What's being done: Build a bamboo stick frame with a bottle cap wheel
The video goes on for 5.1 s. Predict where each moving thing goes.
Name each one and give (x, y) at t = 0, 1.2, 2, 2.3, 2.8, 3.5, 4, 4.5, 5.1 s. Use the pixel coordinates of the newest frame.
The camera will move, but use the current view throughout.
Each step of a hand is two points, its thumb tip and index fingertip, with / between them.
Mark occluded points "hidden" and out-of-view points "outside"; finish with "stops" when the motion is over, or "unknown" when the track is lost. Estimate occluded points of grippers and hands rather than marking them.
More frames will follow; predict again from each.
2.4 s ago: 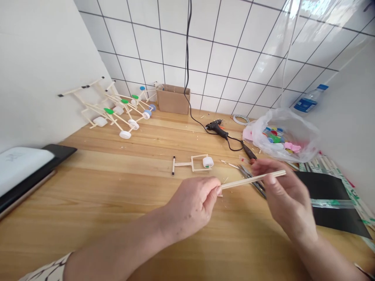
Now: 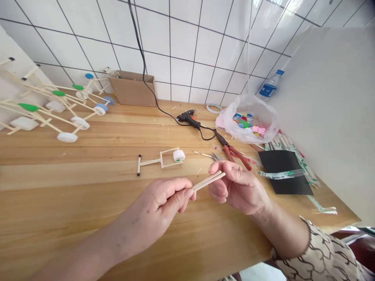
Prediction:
right hand: (225, 166)/(214, 173) (219, 172)/(212, 181) (218, 171)/(212, 179) (216, 173)/(211, 181) (217, 171)/(210, 179) (216, 171)/(210, 180) (217, 171)/(211, 179) (216, 173)/(210, 180) (220, 167)/(206, 177)

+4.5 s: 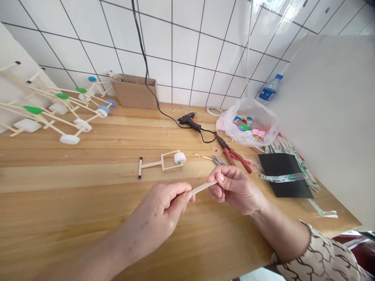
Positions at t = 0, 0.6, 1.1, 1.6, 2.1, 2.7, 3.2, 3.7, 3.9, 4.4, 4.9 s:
left hand: (193, 193)/(186, 212) (191, 192)/(182, 210) (192, 191)/(182, 210) (190, 194)/(178, 212) (193, 196)/(185, 213) (192, 194)/(185, 210) (197, 192)/(190, 211) (192, 191)/(185, 208) (192, 190)/(186, 207) (193, 192)/(185, 210) (194, 194)/(183, 213)
right hand: (217, 176)/(211, 183) (221, 171)/(207, 180) (218, 170)/(214, 187) (210, 178)/(225, 195) (212, 179)/(229, 194) (217, 172)/(234, 187) (217, 173)/(234, 188) (224, 166)/(220, 182) (226, 160)/(210, 170) (220, 169)/(215, 177) (222, 172)/(218, 179)

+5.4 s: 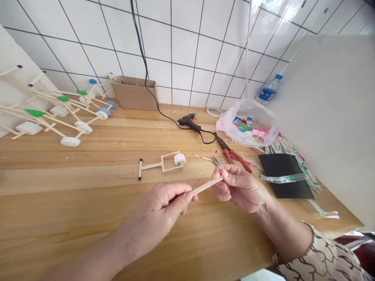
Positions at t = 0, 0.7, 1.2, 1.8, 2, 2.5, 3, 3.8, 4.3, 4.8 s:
pair of bamboo sticks: (193, 193) (192, 193) (196, 187) (203, 178) (202, 179) (200, 182) (200, 182) (194, 178) (188, 171) (184, 170)
red-handled pliers: (229, 152) (229, 152) (229, 152) (229, 152) (229, 152) (229, 152) (229, 152) (229, 152) (229, 153) (236, 142)
left hand: (195, 194)/(185, 212) (195, 195)/(187, 212) (199, 188)/(195, 202) (205, 177)/(204, 191) (204, 178)/(202, 194) (203, 182)/(199, 199) (204, 181)/(195, 198) (197, 177)/(197, 193) (191, 169)/(193, 182) (190, 168)/(192, 179)
right hand: (221, 173)/(218, 179) (221, 171)/(217, 179) (226, 162)/(218, 173) (223, 179)/(213, 172) (215, 174)/(210, 173) (210, 170)/(206, 178) (209, 169)/(206, 178) (213, 176)/(209, 171) (227, 162)/(232, 164) (234, 150)/(241, 160)

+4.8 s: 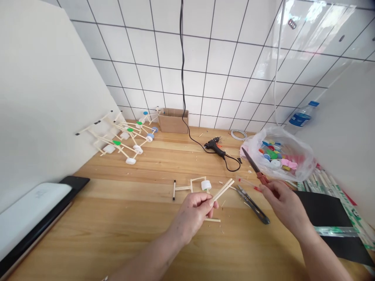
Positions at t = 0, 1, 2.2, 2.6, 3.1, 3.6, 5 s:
pair of bamboo sticks: (212, 201) (206, 189) (212, 196) (212, 196) (212, 197) (212, 196) (209, 192)
red-handled pliers: (261, 176) (238, 201) (230, 214) (230, 214) (230, 214) (230, 214) (241, 198)
left hand: (217, 200)/(218, 211) (207, 189)/(211, 200) (211, 198)/(209, 214) (212, 198)/(209, 214) (213, 198)/(210, 214) (212, 198)/(208, 215) (213, 193)/(213, 201)
right hand: (260, 185)/(267, 197) (250, 231)/(237, 221) (240, 245)/(226, 227) (242, 241)/(233, 240) (239, 234)/(234, 241) (241, 235)/(235, 240) (245, 215)/(244, 217)

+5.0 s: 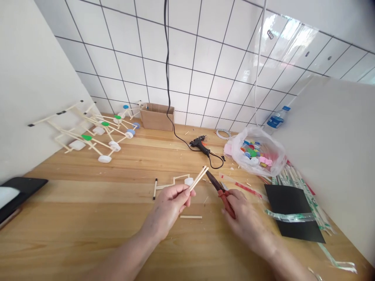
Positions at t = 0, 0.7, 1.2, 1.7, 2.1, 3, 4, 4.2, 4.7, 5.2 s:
pair of bamboo sticks: (190, 189) (205, 213) (206, 216) (206, 215) (206, 216) (206, 215) (191, 191) (190, 189) (184, 182) (191, 187)
left hand: (194, 189)/(195, 198) (207, 213)/(207, 228) (207, 217)/(209, 232) (207, 216)/(207, 233) (206, 216)/(205, 234) (207, 214)/(203, 233) (192, 191)/(192, 202) (191, 191)/(193, 200) (189, 183)/(190, 190) (191, 188)/(195, 195)
right hand: (226, 209)/(225, 212) (236, 197)/(223, 198) (234, 203)/(228, 206) (236, 201)/(228, 207) (236, 206)/(230, 210) (235, 205)/(229, 207) (222, 214)/(224, 212) (223, 212)/(224, 212) (229, 206)/(223, 202) (235, 212)/(220, 198)

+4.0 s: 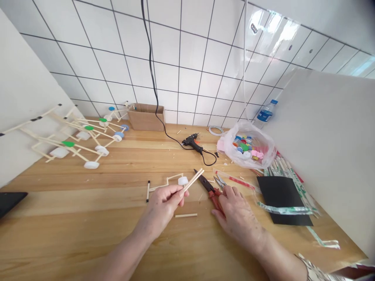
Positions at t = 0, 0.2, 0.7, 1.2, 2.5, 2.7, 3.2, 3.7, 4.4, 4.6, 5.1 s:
pair of bamboo sticks: (184, 190) (183, 188) (175, 182) (183, 186) (186, 189) (186, 189) stops
red-handled pliers: (214, 194) (214, 194) (218, 185) (215, 185) (205, 204) (206, 206) stops
left hand: (184, 190)/(186, 200) (184, 190)/(187, 199) (180, 182)/(183, 189) (183, 187)/(188, 194) (185, 191)/(183, 208) (185, 192)/(183, 208) (187, 191)/(183, 208) (187, 192)/(184, 209) (187, 190)/(185, 207) (188, 191)/(186, 207) (188, 194)/(188, 206)
right hand: (216, 209)/(219, 207) (218, 207)/(219, 207) (221, 201)/(216, 198) (228, 206)/(213, 194) (212, 231)/(199, 213) (214, 229)/(204, 224) (210, 218)/(214, 232) stops

